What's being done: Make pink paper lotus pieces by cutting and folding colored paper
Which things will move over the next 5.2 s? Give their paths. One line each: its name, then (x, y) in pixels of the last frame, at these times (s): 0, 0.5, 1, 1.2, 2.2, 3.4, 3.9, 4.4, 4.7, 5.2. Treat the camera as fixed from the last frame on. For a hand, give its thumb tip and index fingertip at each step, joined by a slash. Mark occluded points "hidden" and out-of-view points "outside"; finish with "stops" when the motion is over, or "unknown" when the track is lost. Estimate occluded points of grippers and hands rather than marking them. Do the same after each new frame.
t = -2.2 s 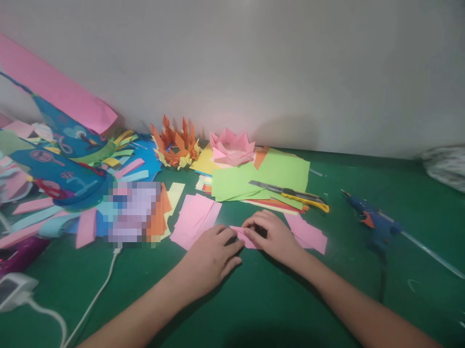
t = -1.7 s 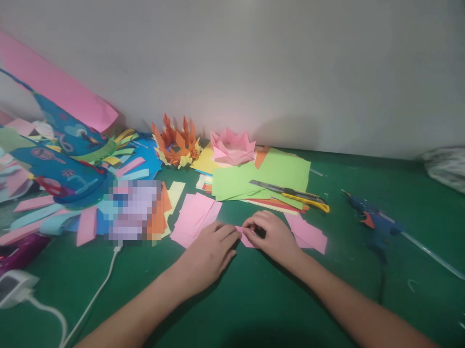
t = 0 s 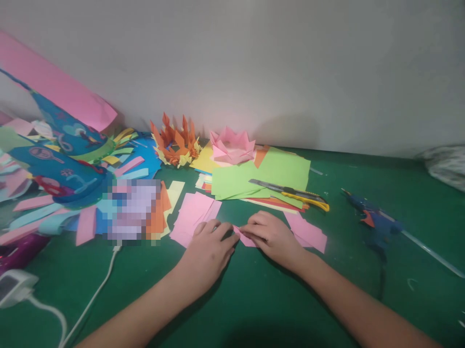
left hand: (233, 245)/(240, 238) (234, 245)/(242, 238) (233, 243)/(241, 239) (232, 242)/(242, 238) (230, 237)/(241, 235) (218, 234)/(229, 241) (217, 232)/(224, 241) (221, 234)/(229, 244) (229, 233)/(236, 241) (237, 235)/(237, 237)
right hand: (246, 231)/(239, 234) (245, 232)/(241, 236) (247, 232)/(240, 234) (247, 233)/(241, 236) (259, 237)/(261, 245) (246, 234)/(243, 233) (246, 232)/(240, 234) (246, 233)/(240, 235) (243, 235)/(239, 235) (242, 234)/(241, 236)

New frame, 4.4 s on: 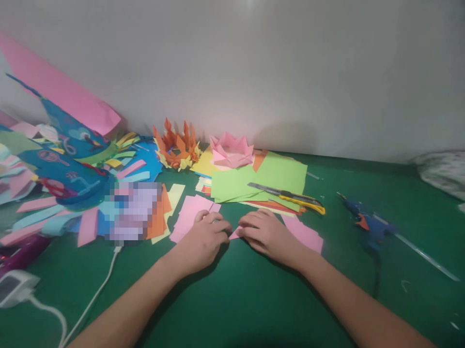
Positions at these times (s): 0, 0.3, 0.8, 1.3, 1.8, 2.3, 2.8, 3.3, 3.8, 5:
left hand: (220, 236)/(228, 246) (228, 235)/(234, 243) (236, 237)/(235, 239) (235, 236)/(234, 238) (236, 237)/(235, 239) (236, 235)/(235, 237) (236, 235)/(234, 237) (228, 241)/(231, 246) (230, 239)/(231, 245) (227, 233)/(225, 241)

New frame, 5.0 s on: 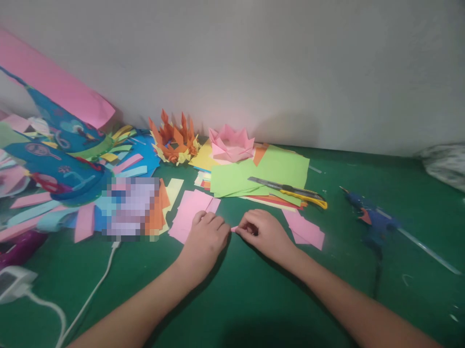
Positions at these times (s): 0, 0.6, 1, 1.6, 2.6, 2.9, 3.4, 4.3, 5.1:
pink folded paper petal: (235, 229) (233, 230) (232, 230) (236, 229) (243, 229) (245, 228) (247, 230) (247, 231) (244, 227)
left hand: (226, 227)/(225, 236) (226, 232)/(224, 240) (224, 232)/(223, 239) (230, 234)/(230, 238) (236, 232)/(230, 237) (238, 228)/(231, 233) (238, 227)/(240, 230) (236, 232)/(239, 233) (241, 228)/(239, 230)
right hand: (235, 228)/(244, 233) (234, 228)/(243, 232) (236, 228)/(243, 231) (235, 228)/(243, 230) (255, 228)/(244, 227) (252, 230)/(242, 225) (248, 233)/(243, 230) (246, 234)/(242, 232) (248, 228)/(241, 227)

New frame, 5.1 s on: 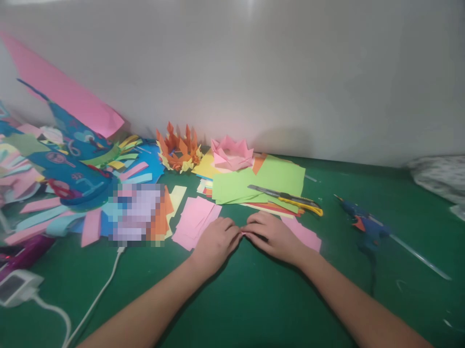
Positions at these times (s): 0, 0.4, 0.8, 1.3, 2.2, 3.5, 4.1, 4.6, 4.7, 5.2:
pink folded paper petal: (245, 233) (245, 218) (244, 220) (243, 222) (244, 228) (248, 217) (254, 207) stops
left hand: (242, 234)/(240, 236) (241, 224)/(238, 229) (248, 232)/(240, 235) (249, 231)/(239, 235) (253, 239)/(239, 240) (238, 228)/(236, 218) (237, 234)/(243, 235) (237, 235)/(245, 237) (237, 235)/(246, 239) (211, 219)/(207, 203)
right hand: (248, 234)/(242, 233) (246, 224)/(246, 213) (242, 226)/(249, 234) (242, 225)/(243, 226) (246, 224)/(251, 236) (257, 225)/(250, 223) (258, 217)/(258, 222) (250, 218)/(250, 211) (251, 219)/(250, 210) (256, 215)/(254, 217)

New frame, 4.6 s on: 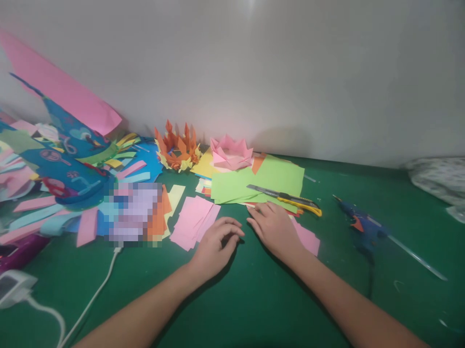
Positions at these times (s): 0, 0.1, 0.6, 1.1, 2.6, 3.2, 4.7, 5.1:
pink rectangular paper sheet: hidden hidden (203, 213) (204, 216) (231, 234) (226, 246) (238, 242) (239, 240)
left hand: (236, 235)/(244, 238) (236, 235)/(244, 239) (209, 218)/(205, 203) (208, 219)/(203, 201) (232, 248)/(234, 234) (230, 237)/(228, 226) (238, 236)/(229, 230) (237, 236)/(229, 232)
right hand: (248, 218)/(249, 211) (250, 219)/(249, 210) (255, 215)/(253, 217) (247, 224)/(243, 225) (296, 238)/(306, 246) (238, 235)/(238, 213) (237, 233)/(250, 242) (237, 233)/(252, 241)

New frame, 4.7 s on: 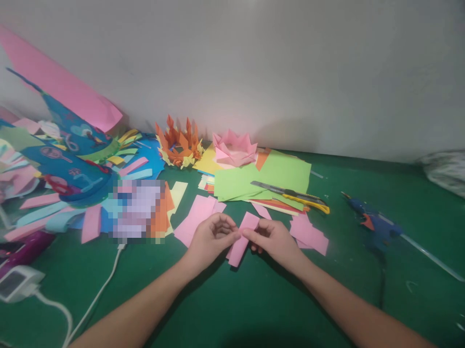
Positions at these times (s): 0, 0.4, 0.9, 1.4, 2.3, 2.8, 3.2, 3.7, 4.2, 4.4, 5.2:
pink rectangular paper sheet: (243, 240) (243, 238) (243, 237) (242, 235) (235, 235) (235, 236) (235, 235) (236, 237) (235, 237) (235, 236) (232, 242)
left hand: (243, 234)/(233, 228) (242, 234)/(233, 230) (242, 233)/(232, 231) (237, 235)/(239, 235) (231, 237)/(237, 239) (230, 248)/(238, 247) (228, 248)/(235, 246) (230, 251)/(233, 249) (230, 251)/(236, 245) (230, 251)/(236, 244) (220, 229)/(233, 223)
right hand: (241, 231)/(255, 241) (242, 231)/(257, 239) (242, 230)/(256, 239) (244, 227)/(252, 235) (239, 243)/(232, 244) (239, 245)/(234, 247) (240, 264)/(234, 265) (250, 226)/(246, 226) (247, 233)/(242, 232) (242, 263)/(236, 266) (237, 244)/(230, 241)

